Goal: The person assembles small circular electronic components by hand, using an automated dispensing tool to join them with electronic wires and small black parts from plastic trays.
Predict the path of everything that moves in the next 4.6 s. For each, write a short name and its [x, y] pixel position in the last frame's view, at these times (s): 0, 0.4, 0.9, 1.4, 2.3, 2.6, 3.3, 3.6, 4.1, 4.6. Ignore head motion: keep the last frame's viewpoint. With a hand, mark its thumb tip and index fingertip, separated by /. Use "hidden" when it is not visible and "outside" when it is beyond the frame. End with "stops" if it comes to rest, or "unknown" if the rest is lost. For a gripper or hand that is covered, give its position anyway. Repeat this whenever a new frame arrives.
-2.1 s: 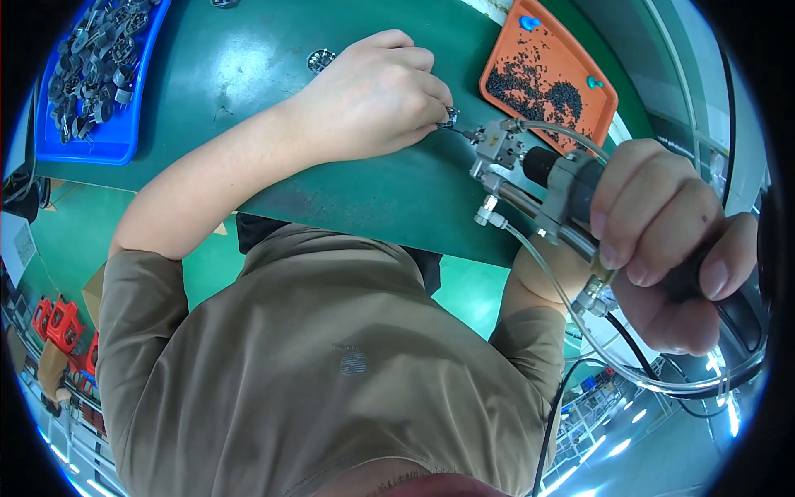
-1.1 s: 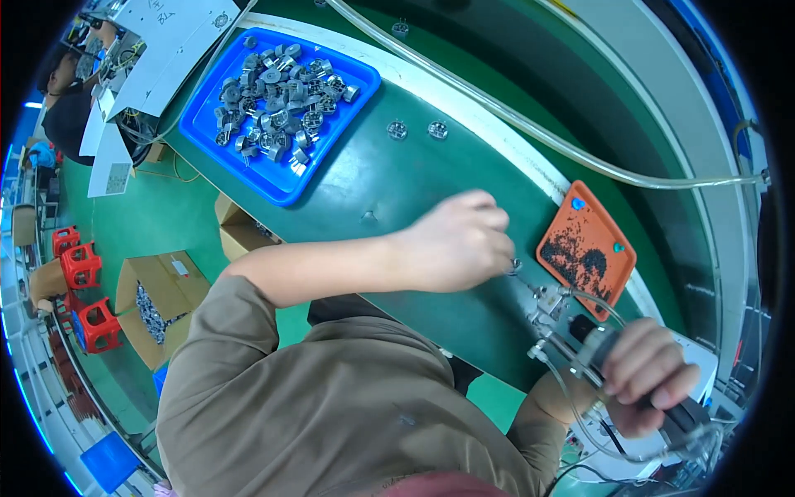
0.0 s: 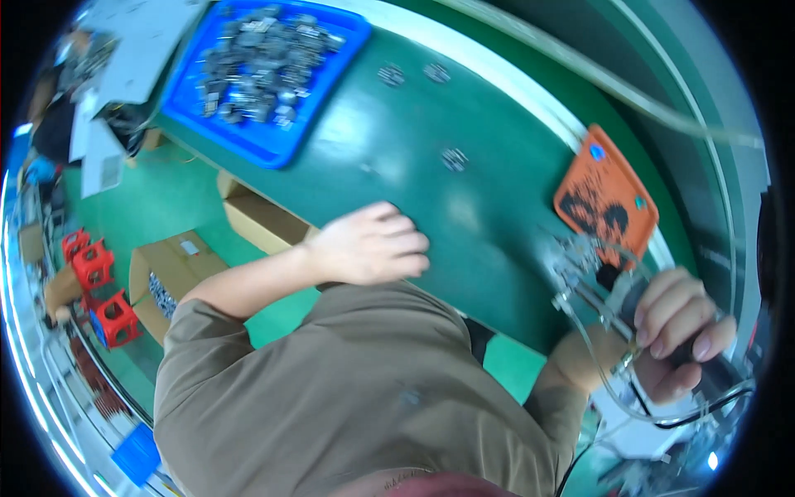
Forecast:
handheld automatic screw-dispensing driver with hoses: [627, 298] [629, 301] [635, 313] [627, 280] [603, 257] [598, 251] [632, 283] [618, 270] [597, 264] [589, 255]
small round electronic component: outside outside outside [523, 212] stops
left hand: [408, 269]/[424, 258] [277, 29]/[276, 8] outside [508, 221]/[510, 215] [505, 221]/[507, 215] [504, 220]/[507, 215] [505, 222]/[513, 215] stops
right hand: [678, 398]/[700, 350] [665, 394]/[690, 347] [662, 401]/[690, 355] [684, 393]/[700, 332] [671, 371]/[678, 302] [666, 358]/[668, 297] [706, 378]/[713, 319] [693, 373]/[693, 308] [673, 371]/[677, 299] [665, 359]/[667, 287]

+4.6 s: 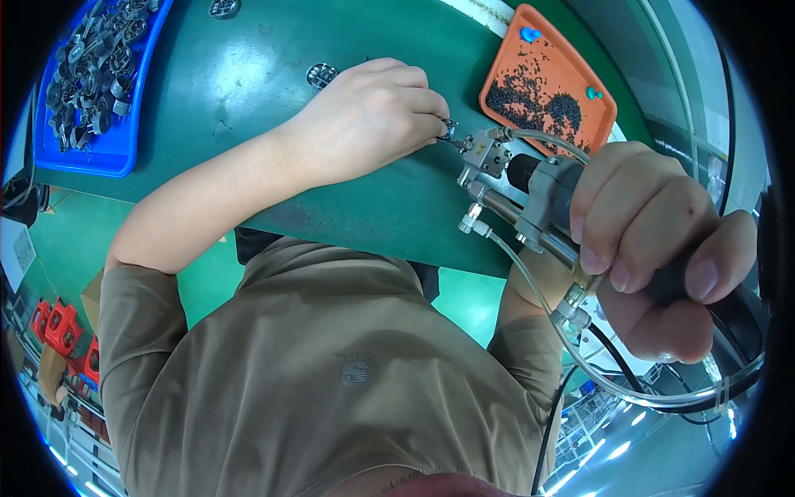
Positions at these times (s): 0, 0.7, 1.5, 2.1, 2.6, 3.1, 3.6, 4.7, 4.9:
handheld automatic screw-dispensing driver with hoses: [559, 199] [633, 331] [655, 258] [634, 261] [615, 256] [606, 226] [583, 194] [631, 252] [619, 235]
small round electronic component: [446, 129] [428, 129] hidden hidden hidden hidden hidden hidden hidden
small round electronic component: hidden hidden outside [459, 133] [454, 133] stops
left hand: [425, 140]/[433, 127] [392, 142]/[410, 127] unknown
right hand: [677, 381]/[701, 284] [667, 452]/[702, 404] [705, 410]/[746, 354] [680, 430]/[721, 373] [658, 437]/[710, 392] [683, 410]/[728, 327] [684, 370]/[712, 289] [713, 387]/[734, 339] [713, 378]/[735, 320]

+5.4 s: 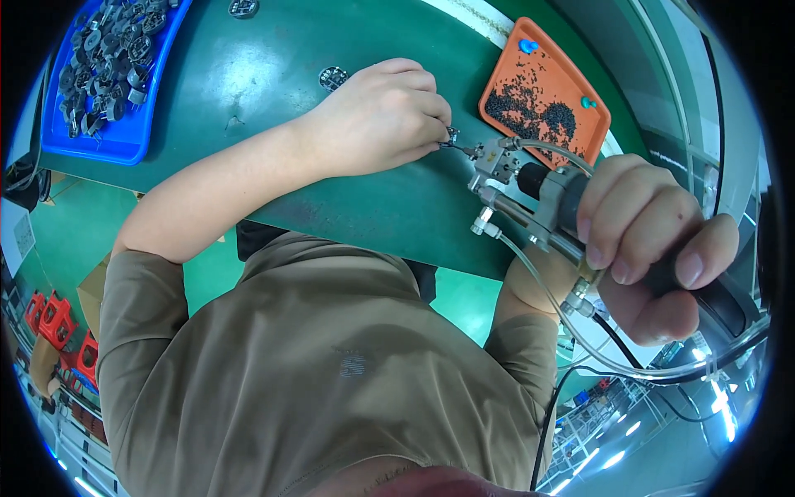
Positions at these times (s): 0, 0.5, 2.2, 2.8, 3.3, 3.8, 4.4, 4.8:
handheld automatic screw-dispensing driver with hoses: [563, 205] [554, 204] [606, 220] [584, 183] [569, 171] [591, 193] [592, 206] [578, 229]
small round electronic component: [333, 78] [333, 78] [377, 96] [443, 127] [444, 128] [445, 131] [446, 130] [445, 122]
left hand: [429, 144]/[433, 135] [430, 147]/[434, 138] [368, 111]/[396, 86] [423, 134]/[436, 128] [423, 136]/[434, 126] [428, 139]/[431, 131] [426, 138]/[436, 129] [434, 149]/[440, 139]
right hand: [673, 350]/[692, 280] [656, 355]/[674, 277] [683, 369]/[709, 315] [674, 333]/[696, 254] [668, 325]/[682, 250] [695, 292]/[697, 227] [698, 349]/[711, 281] [644, 427]/[678, 356]

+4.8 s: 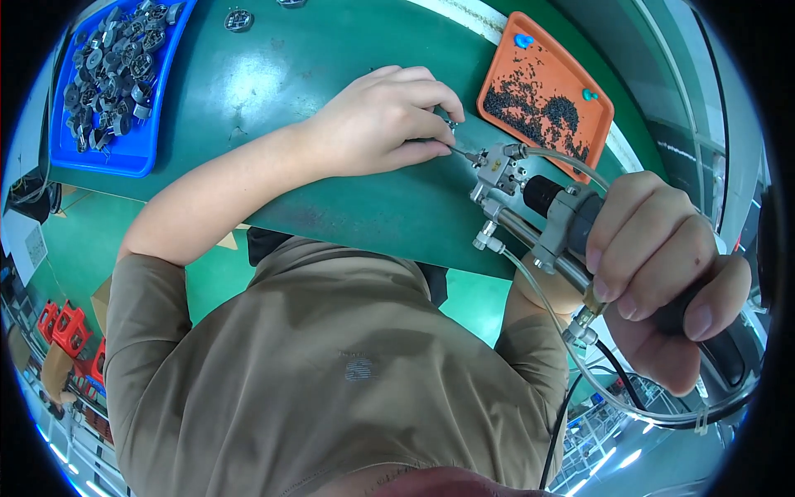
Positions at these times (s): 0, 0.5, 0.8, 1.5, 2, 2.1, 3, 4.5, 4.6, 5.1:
handheld automatic screw-dispensing driver with hoses: [575, 224] [583, 225] [570, 212] [550, 188] [541, 173] [526, 191] [620, 225] [560, 175] [560, 175] [554, 170]
small round electronic component: [291, 1] [291, 1] [291, 1] [291, 1] [291, 1] [291, 1] [291, 1] [440, 135] stops
left hand: [436, 151]/[441, 140] [436, 151]/[438, 142] [423, 146]/[436, 131] [423, 140]/[438, 130] [425, 136]/[436, 126] [427, 139]/[432, 132] [278, 8]/outside [424, 146]/[425, 135] stops
right hand: [649, 430]/[683, 355] [670, 405]/[699, 339] [677, 386]/[698, 309] [669, 359]/[681, 268] [648, 343]/[665, 237] [610, 317]/[648, 244] [689, 360]/[711, 291] [678, 329]/[691, 248] [673, 326]/[684, 242] [671, 322]/[685, 240]

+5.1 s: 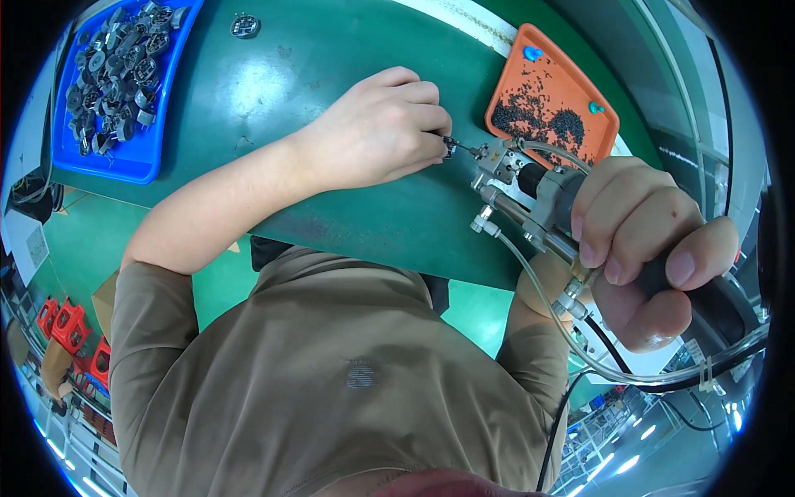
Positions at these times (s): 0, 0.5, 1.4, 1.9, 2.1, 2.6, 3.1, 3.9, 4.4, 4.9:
handheld automatic screw-dispensing driver with hoses: [560, 201] [605, 222] [584, 227] [557, 217] [553, 217] [547, 220] [525, 220] [629, 289] [634, 264] [604, 248]
small round electronic component: hidden hidden hidden hidden hidden hidden outside outside outside [442, 143]
left hand: [431, 159]/[432, 149] [431, 164]/[432, 154] [429, 161]/[434, 150] [426, 156]/[433, 147] [426, 156]/[433, 147] [428, 157]/[435, 147] [426, 161]/[426, 155] outside outside [424, 156]/[425, 143]
right hand: [664, 350]/[683, 277] [687, 322]/[700, 261] [662, 377]/[697, 310] [642, 381]/[675, 301] [639, 379]/[669, 303] [639, 396]/[669, 317] [609, 308]/[638, 242] [648, 387]/[699, 332] [676, 364]/[714, 302] [680, 373]/[708, 316]

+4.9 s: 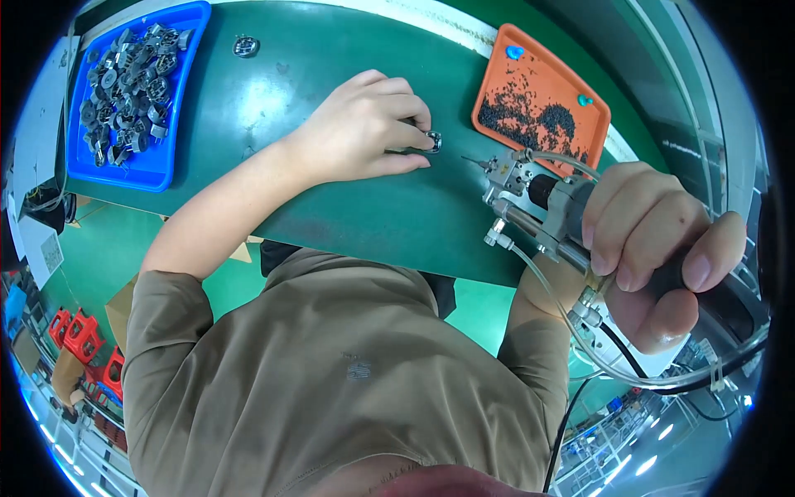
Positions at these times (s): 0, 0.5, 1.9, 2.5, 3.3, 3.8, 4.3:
handheld automatic screw-dispensing driver with hoses: [573, 214] [544, 177] [604, 237] [600, 207] [536, 181] [528, 174] [558, 204]
left hand: [416, 156]/[417, 144] [424, 158]/[423, 152] [457, 157]/[462, 146] [420, 172]/[428, 157] [423, 162]/[426, 153] stops
right hand: [675, 338]/[695, 271] [666, 326]/[681, 232] [686, 401]/[711, 335] [688, 357]/[713, 263] [665, 331]/[669, 239] [664, 328]/[669, 229] [685, 317]/[690, 246]

